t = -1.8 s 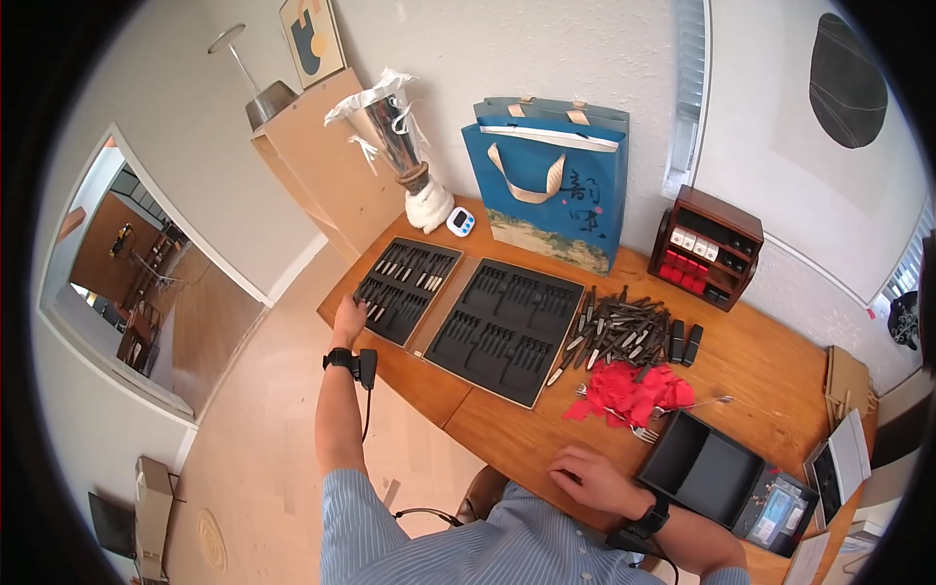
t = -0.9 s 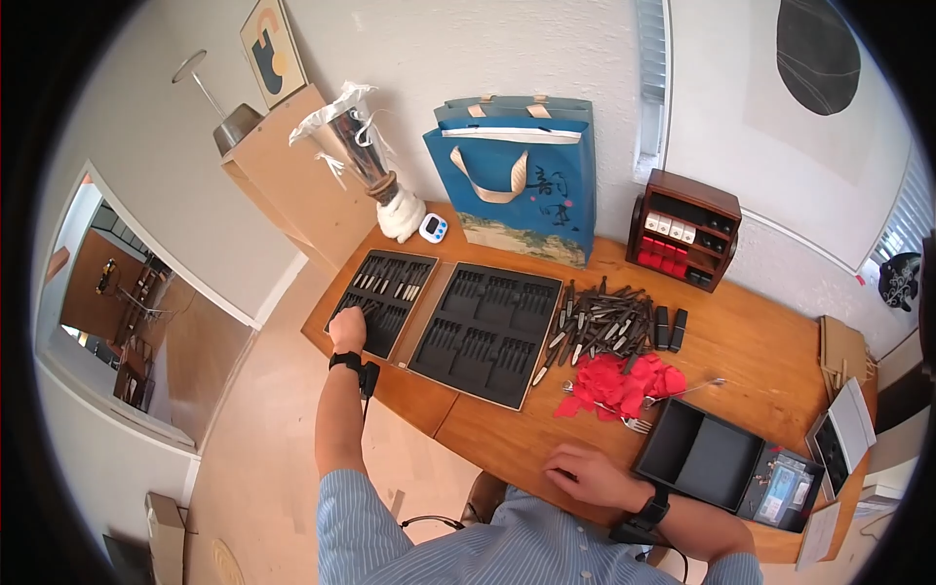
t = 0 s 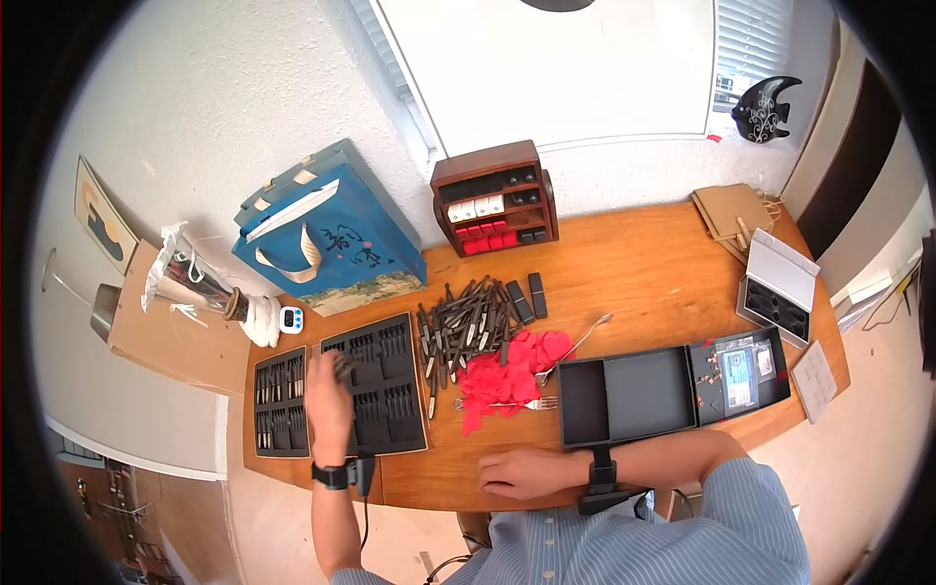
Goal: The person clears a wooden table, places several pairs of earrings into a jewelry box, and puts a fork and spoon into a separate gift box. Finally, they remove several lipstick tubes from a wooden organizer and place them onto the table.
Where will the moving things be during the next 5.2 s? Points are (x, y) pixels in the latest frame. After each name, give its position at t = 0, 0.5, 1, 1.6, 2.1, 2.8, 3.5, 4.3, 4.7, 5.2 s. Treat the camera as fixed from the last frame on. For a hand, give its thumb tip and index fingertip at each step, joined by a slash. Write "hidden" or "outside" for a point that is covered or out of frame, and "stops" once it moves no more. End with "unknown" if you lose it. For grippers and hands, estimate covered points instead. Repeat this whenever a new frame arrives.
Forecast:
bunch of dark pens: (342, 366) (441, 328) hidden hidden hidden hidden hidden hidden hidden hidden
bunch of dark pens: (265, 433) (265, 433) (265, 433) (265, 433) (264, 434) (262, 427) (259, 421) (292, 374) (325, 356) (440, 349)
left hand: (333, 379)/(336, 357) (442, 341)/(427, 323) (392, 356)/(373, 336) (267, 442)/(256, 442) (271, 441)/(259, 438) (267, 442)/(262, 439) (255, 439)/(255, 439) (293, 388)/(286, 386) (322, 368)/(314, 365) (452, 357)/(427, 354)

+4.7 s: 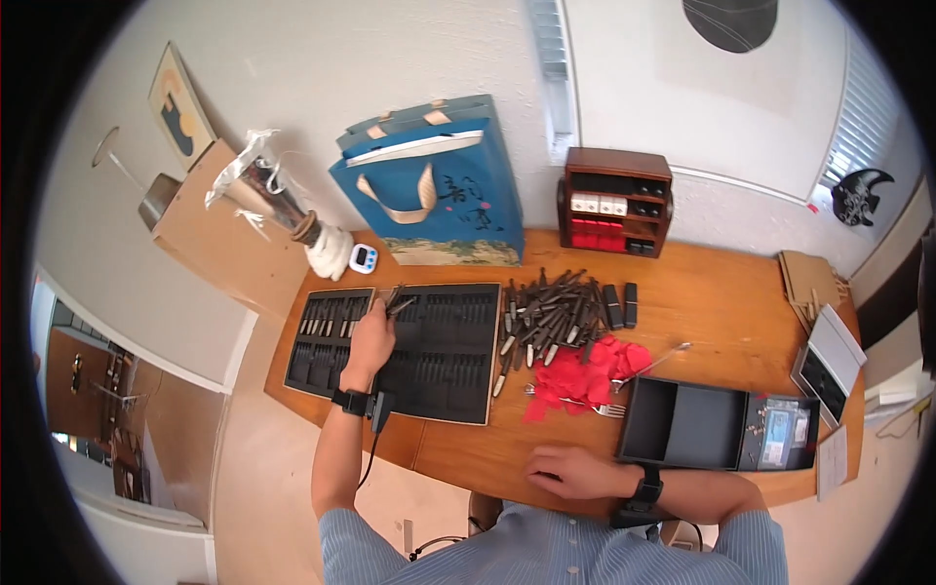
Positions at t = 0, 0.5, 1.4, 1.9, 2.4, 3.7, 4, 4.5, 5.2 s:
bunch of dark pens: (398, 304) (528, 330) hidden hidden hidden hidden hidden hidden hidden
bunch of dark pens: (353, 321) (353, 321) (353, 315) (352, 313) (354, 304) (518, 365) stops
left hand: (391, 315)/(383, 311) (539, 342)/(510, 332) (357, 331)/(341, 324) (350, 333)/(343, 327) (345, 319)/(346, 322) (504, 338)/(480, 323) (369, 323)/(358, 317) (329, 326)/(316, 319) (327, 314)/(322, 312)

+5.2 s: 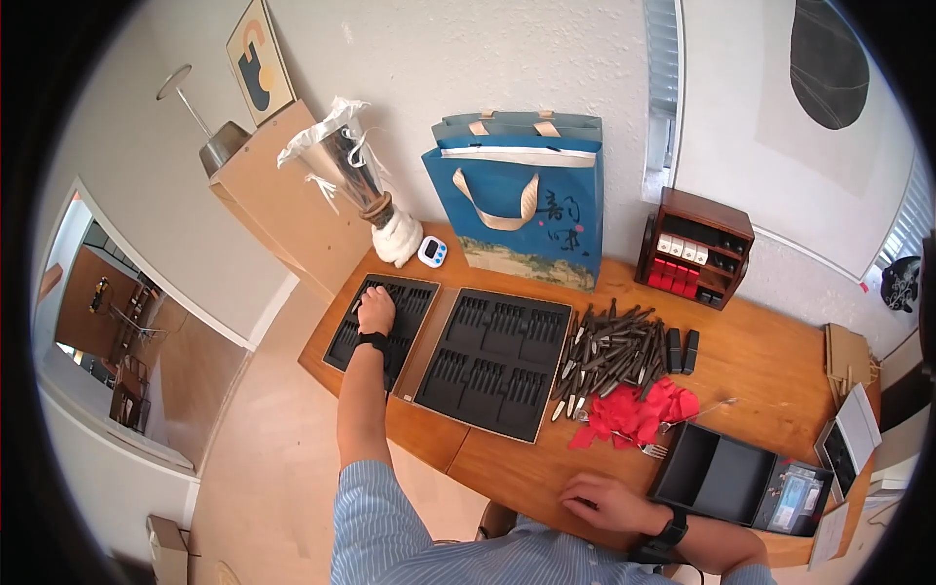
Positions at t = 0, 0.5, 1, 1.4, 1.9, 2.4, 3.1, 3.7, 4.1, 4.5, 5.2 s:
bunch of dark pens: (374, 294) (362, 293) (361, 301) (359, 302) (367, 297) (364, 292) (444, 305) (618, 358) (636, 365) hidden hidden
left hand: (382, 298)/(377, 296) (355, 299)/(351, 294) (369, 308)/(355, 306) (365, 317)/(351, 312) (356, 314)/(350, 308) (352, 302)/(350, 308) (430, 316)/(439, 300) (603, 372)/(596, 355) (617, 367)/(610, 333) (653, 370)/(648, 387) (644, 375)/(629, 390)
right hand: (568, 506)/(564, 500) (568, 507)/(563, 501) (567, 507)/(564, 502) (568, 507)/(563, 502) (567, 507)/(562, 501) (568, 507)/(563, 501) (568, 506)/(566, 501) (568, 508)/(566, 503) (569, 508)/(567, 502) (586, 519)/(587, 500) (717, 315)/(711, 297)

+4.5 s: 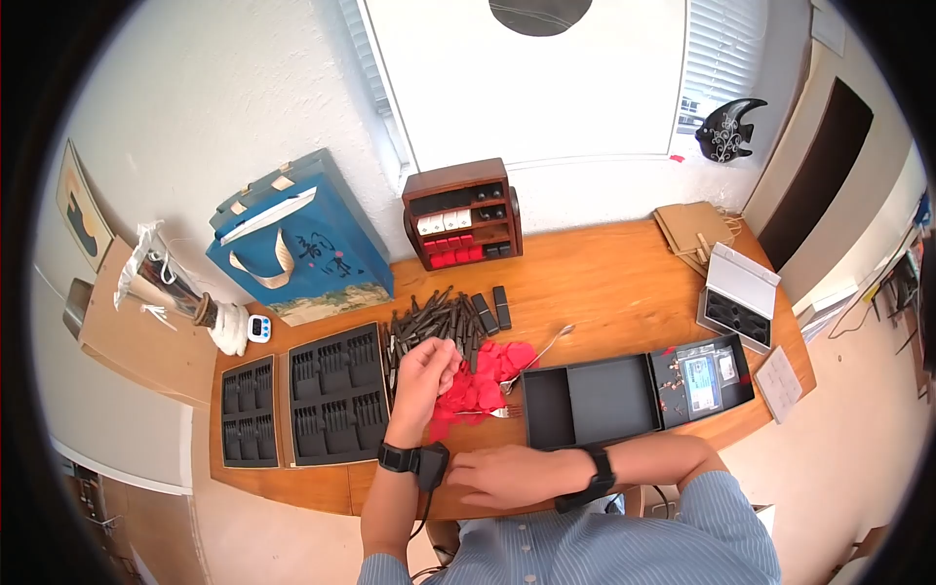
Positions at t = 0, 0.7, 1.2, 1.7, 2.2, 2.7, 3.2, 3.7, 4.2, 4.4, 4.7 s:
pair of black lipsticks: (497, 250) (488, 251) (486, 250) (515, 288) (510, 320) stops
pair of red lipsticks: (468, 254) (468, 254) (468, 254) (468, 254) (468, 254) (468, 254) (458, 253) (465, 316) (463, 336) stops
left hand: (451, 344)/(457, 360) (444, 352)/(439, 372) (433, 346)/(421, 364) (426, 343)/(415, 361) (426, 343)/(416, 360) (422, 343)/(412, 362) (420, 343)/(410, 361) (409, 340)/(401, 359) (404, 338)/(397, 358) unknown
right hand: (468, 502)/(461, 484) (510, 261)/(495, 249) (504, 263)/(494, 250) (535, 291)/(532, 269) (537, 272)/(540, 264) (480, 258)/(462, 239) (470, 256)/(459, 240) (480, 311)/(474, 295) (470, 289)/(454, 269) (482, 269)/(462, 251) (479, 276)/(464, 261)

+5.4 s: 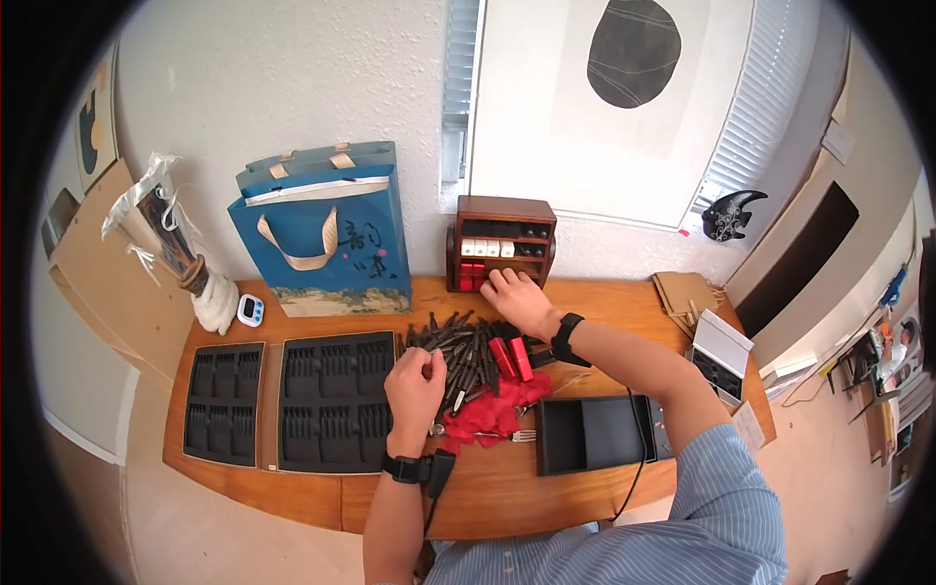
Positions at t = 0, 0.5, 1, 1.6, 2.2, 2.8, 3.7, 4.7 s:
pair of red lipsticks: (488, 282) (508, 304) (521, 313) stops
pair of red lipsticks: (471, 284) (471, 284) (471, 284) (472, 285) (471, 282) (482, 283) (481, 315) (460, 311)
right hand: (503, 303)/(492, 289) (525, 318)/(517, 302) (533, 314)/(539, 301) (455, 295)/(485, 299) (455, 281)/(466, 288) (469, 283)/(478, 280) (501, 303)/(494, 305) (456, 273)/(484, 273)

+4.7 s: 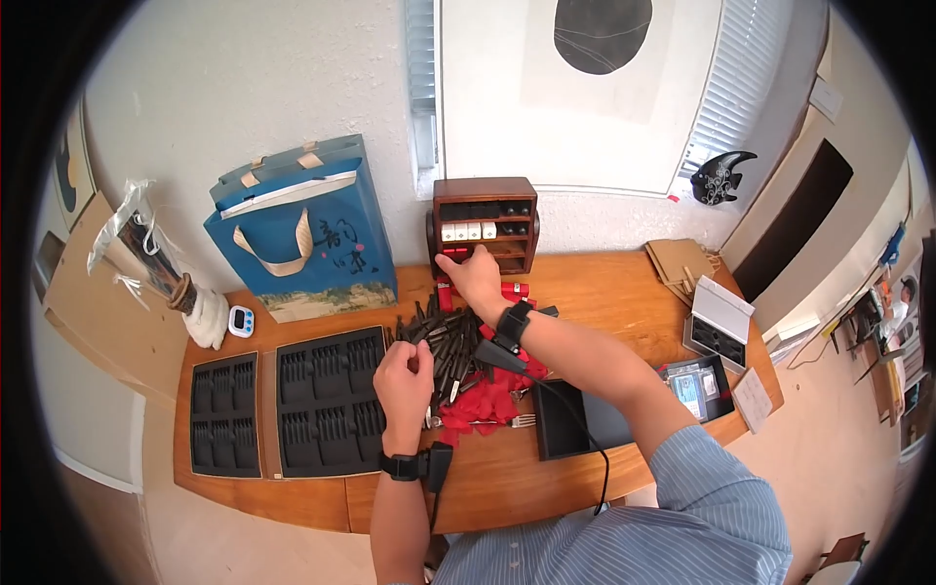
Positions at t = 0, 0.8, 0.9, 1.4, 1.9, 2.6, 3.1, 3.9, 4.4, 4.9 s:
pair of red lipsticks: (455, 254) (470, 278) (471, 294) (472, 324) stops
pair of white lipsticks: (483, 230) (483, 230) (483, 230) (483, 230) (479, 230) (458, 320) (453, 346) stops
black lipstick tube: (510, 228) (510, 228) (510, 228) (510, 228) (510, 228) (510, 228) (510, 228) (508, 229) (513, 230) (504, 288)
right hand: (439, 260)/(468, 257) (469, 280)/(482, 284) (467, 298)/(479, 303) (460, 286)/(481, 258) (487, 246)/(477, 227) (484, 341)/(464, 325) (477, 362)/(469, 353) (520, 250)/(510, 236) (519, 247)/(513, 237) (521, 300)/(507, 285)

